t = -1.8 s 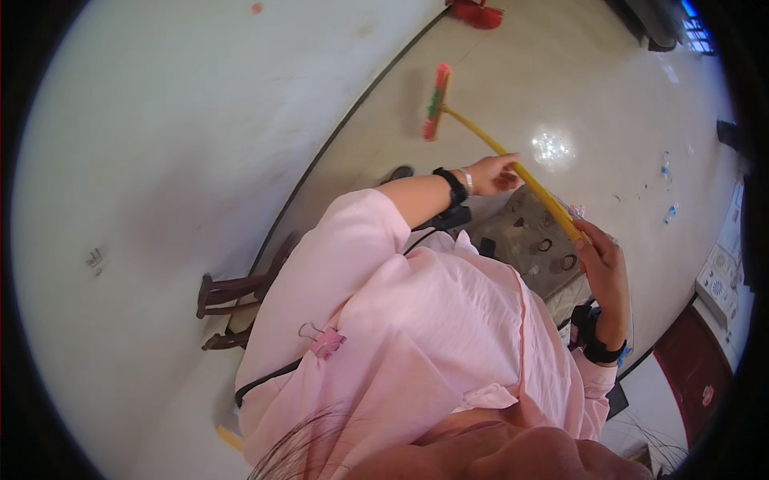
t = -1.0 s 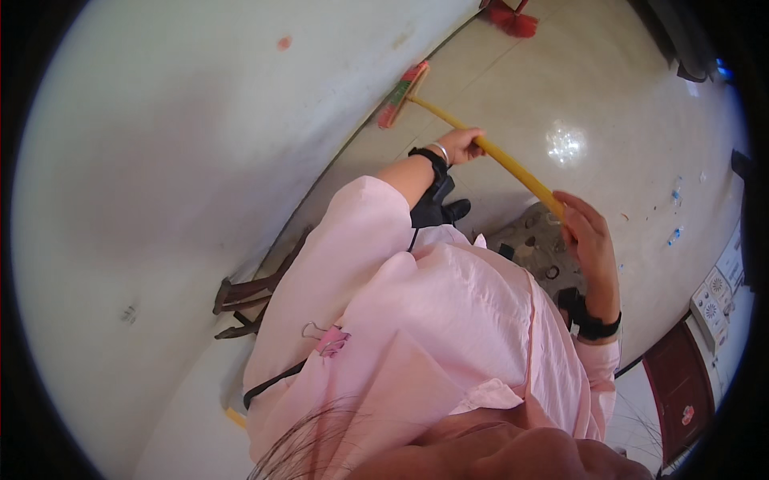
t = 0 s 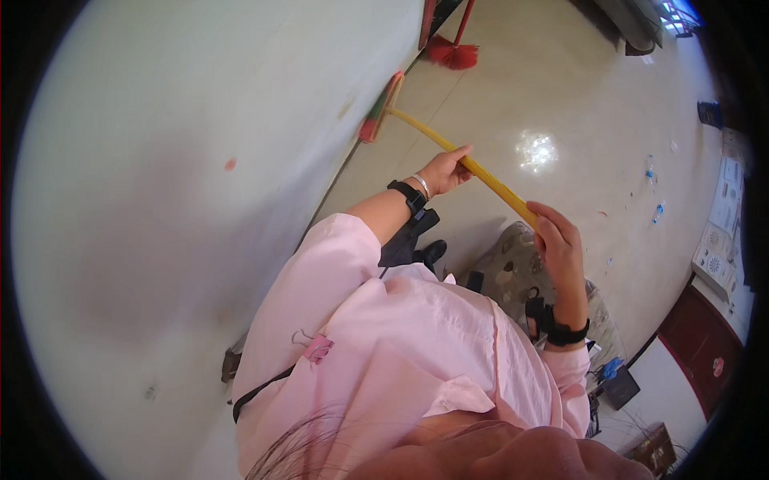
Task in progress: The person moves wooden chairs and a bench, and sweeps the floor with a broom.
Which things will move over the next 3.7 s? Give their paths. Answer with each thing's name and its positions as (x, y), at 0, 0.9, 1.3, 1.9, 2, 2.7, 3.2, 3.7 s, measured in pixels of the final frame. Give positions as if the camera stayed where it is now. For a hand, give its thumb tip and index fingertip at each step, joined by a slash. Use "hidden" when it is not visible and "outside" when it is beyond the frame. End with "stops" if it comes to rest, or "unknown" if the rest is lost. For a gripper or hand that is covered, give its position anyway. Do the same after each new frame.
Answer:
yellow-handled broom with pink and green bristles: (442, 143) (477, 180) (561, 191) (500, 169) (536, 170) (570, 156) (627, 178) (552, 222)
left hand: (465, 143)/(467, 153) (494, 195)/(491, 199) (555, 211)/(550, 215) (517, 189)/(511, 198) (548, 192)/(541, 196) (569, 183)/(565, 188) (616, 209)/(609, 210) (567, 146)/(560, 144)
right hand: (543, 219)/(532, 209) (544, 233)/(539, 225) (552, 287)/(558, 274) (561, 229)/(558, 226) (587, 228)/(585, 226) (614, 230)/(615, 222) (625, 253)/(630, 247) (481, 294)/(480, 296)

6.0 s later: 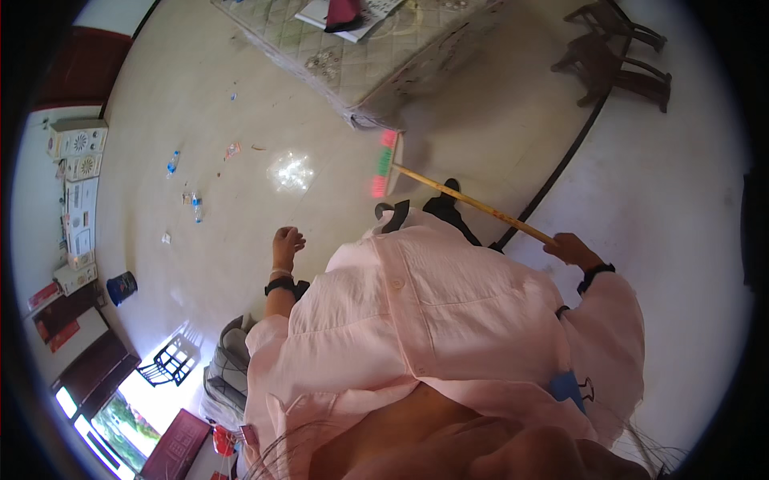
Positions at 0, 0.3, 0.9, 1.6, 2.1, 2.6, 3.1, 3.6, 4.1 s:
yellow-handled broom with pink and green bristles: (457, 194) (508, 181) (514, 129) (551, 114) (510, 209) (491, 126) (466, 225) (538, 170) (452, 292)
left hand: (295, 232)/(297, 233) (327, 226)/(324, 227) (369, 192)/(365, 194) (371, 170)/(365, 169) (333, 144)/(328, 146) (321, 138)/(318, 139) (339, 141)/(336, 143) (311, 141)/(307, 141) (368, 148)/(364, 147)
right hand: (548, 248)/(554, 253) (558, 251)/(561, 263) (530, 193)/(530, 202) (551, 164)/(548, 174) (513, 281)/(508, 290) (489, 194)/(484, 203) (463, 283)/(456, 287) (518, 209)/(511, 209) (419, 342)/(412, 337)

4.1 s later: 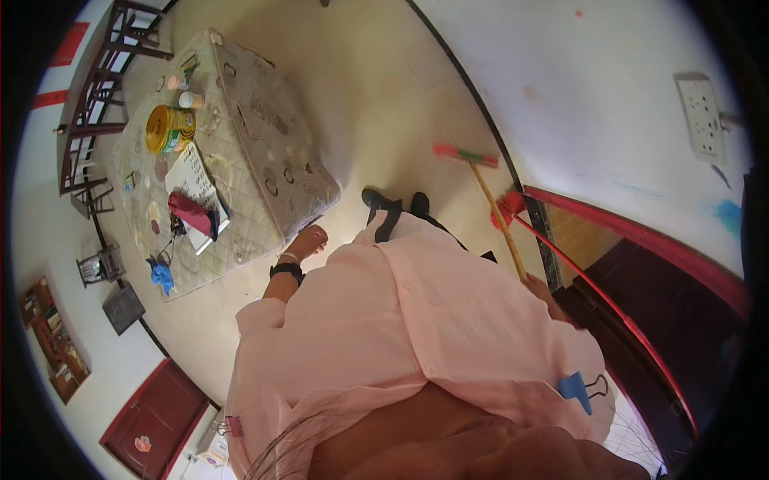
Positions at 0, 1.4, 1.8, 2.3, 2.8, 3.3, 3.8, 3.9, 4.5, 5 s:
yellow-handled broom with pink and green bristles: (495, 210) (459, 273) (403, 157) (427, 218) (428, 215) (380, 153) (378, 158) (381, 152) (377, 50) (335, 8)
left hand: (325, 238)/(323, 240) (311, 229)/(310, 228) (296, 258)/(294, 257) (291, 272)/(291, 275) (316, 239)/(315, 239) (282, 292)/(286, 295) (314, 296)/(317, 298) (315, 270)/(317, 271) (298, 117)/(297, 123) (271, 77)/(273, 83)
right hand: (523, 269)/(517, 270) (449, 303)/(455, 293) (440, 217)/(439, 218) (453, 234)/(454, 237) (496, 254)/(496, 253) (442, 199)/(439, 188) (417, 167)/(414, 161) (416, 155)/(414, 150) (437, 64)/(436, 65) outside

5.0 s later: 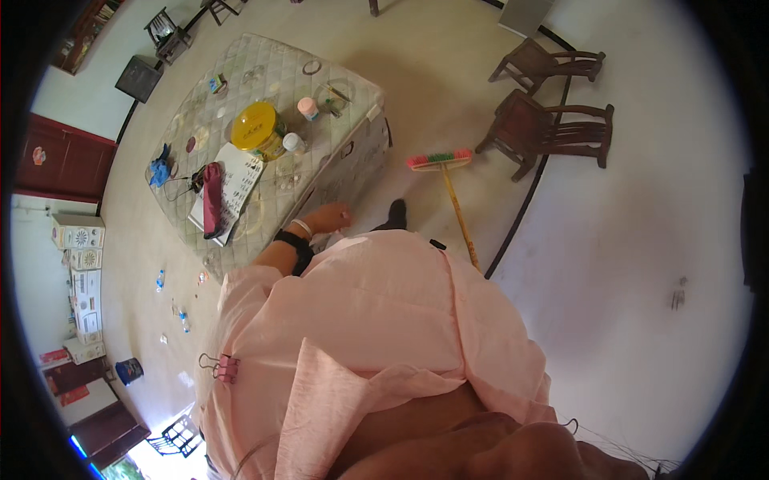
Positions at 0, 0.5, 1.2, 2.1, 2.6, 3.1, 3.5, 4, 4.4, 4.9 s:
yellow-handled broom with pink and green bristles: (458, 210) (460, 151) (421, 65) (405, 70) (389, 45) (362, 50) (385, 34) (473, 58) (408, 25) (455, 19)
left hand: (350, 222)/(347, 224) (384, 133)/(383, 137) (394, 114)/(393, 121) (378, 91)/(379, 96) (364, 95)/(364, 99) (380, 96)/(380, 103) (379, 74)/(377, 79) (378, 44)/(377, 49) (376, 37)/(374, 43) (359, 35)/(357, 41)
right hand: (493, 271)/(492, 270) (523, 205)/(521, 209) (476, 80)/(476, 85) (458, 66)/(457, 69) (452, 49)/(448, 50) (411, 49)/(409, 52) (446, 38)/(456, 43) (533, 66)/(543, 72) (461, 32)/(469, 36) (495, 39)/(506, 45)

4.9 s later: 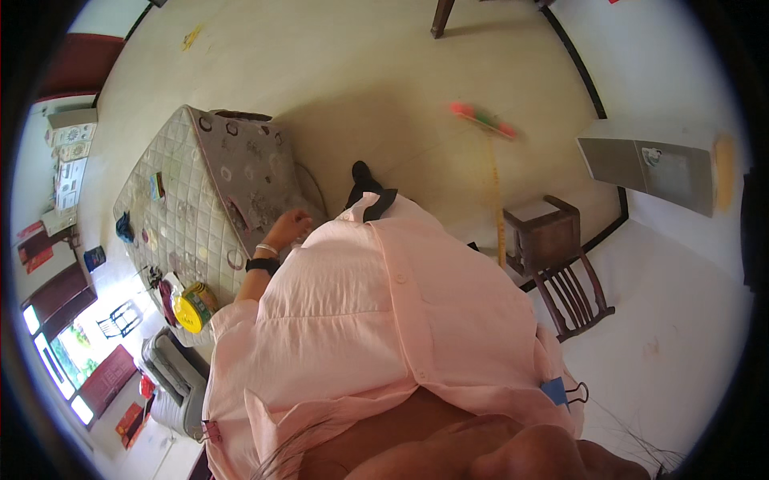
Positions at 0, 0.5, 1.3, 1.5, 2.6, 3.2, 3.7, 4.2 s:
yellow-handled broom with pink and green bristles: (496, 186) (476, 159) (457, 138) (430, 112) (304, 57) (342, 39) outside outside
left hand: (309, 219)/(307, 219) (293, 178)/(293, 180) (328, 211)/(329, 212) (330, 225)/(330, 229) (256, 183)/(257, 185) (256, 126)/(257, 130) (264, 82)/(264, 87) (259, 81)/(261, 86)
right hand: (494, 273)/(500, 284) (478, 232)/(486, 241) (498, 153)/(504, 157) (484, 134)/(491, 138) (371, 72)/(387, 81) (409, 52)/(420, 60) outside (397, 3)/(400, 13)

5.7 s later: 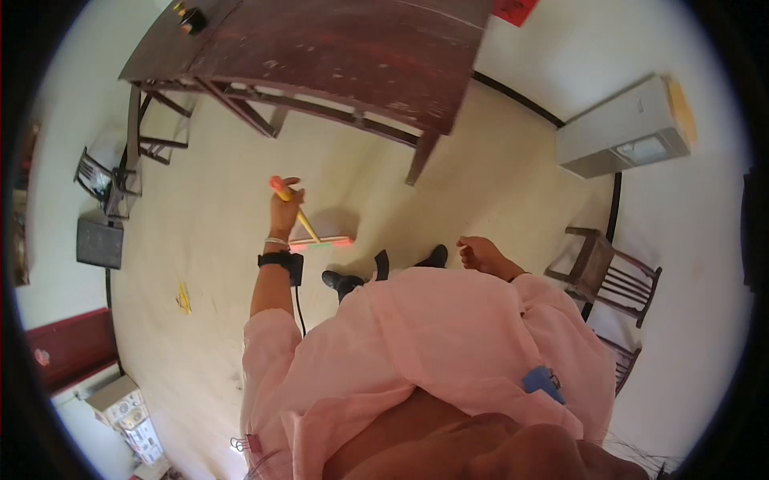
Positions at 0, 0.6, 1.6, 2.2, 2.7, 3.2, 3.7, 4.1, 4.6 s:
yellow-handled broom with pink and green bristles: (303, 220) (360, 184) (420, 174) (431, 161) (426, 170) (407, 169) (396, 179) (398, 177) (402, 174)
long dark wooden bench: hidden (462, 54) (462, 54) (453, 61) (455, 80) (484, 121) (472, 175) (500, 148) (494, 153)
left hand: (302, 192)/(300, 183) (352, 144)/(335, 148) (348, 172)/(342, 177) (362, 152)/(353, 162) (352, 152)/(349, 161) (364, 135)/(345, 141) (347, 148)/(331, 148) (354, 150)/(333, 150) (356, 145)/(342, 146)
right hand: (460, 236)/(459, 244) (526, 230)/(524, 234) (459, 79)/(465, 87) (437, 72)/(438, 77) (481, 124)/(478, 130) (558, 190)/(553, 195) (575, 267)/(571, 274) (523, 173)/(521, 180) (519, 181)/(519, 197)

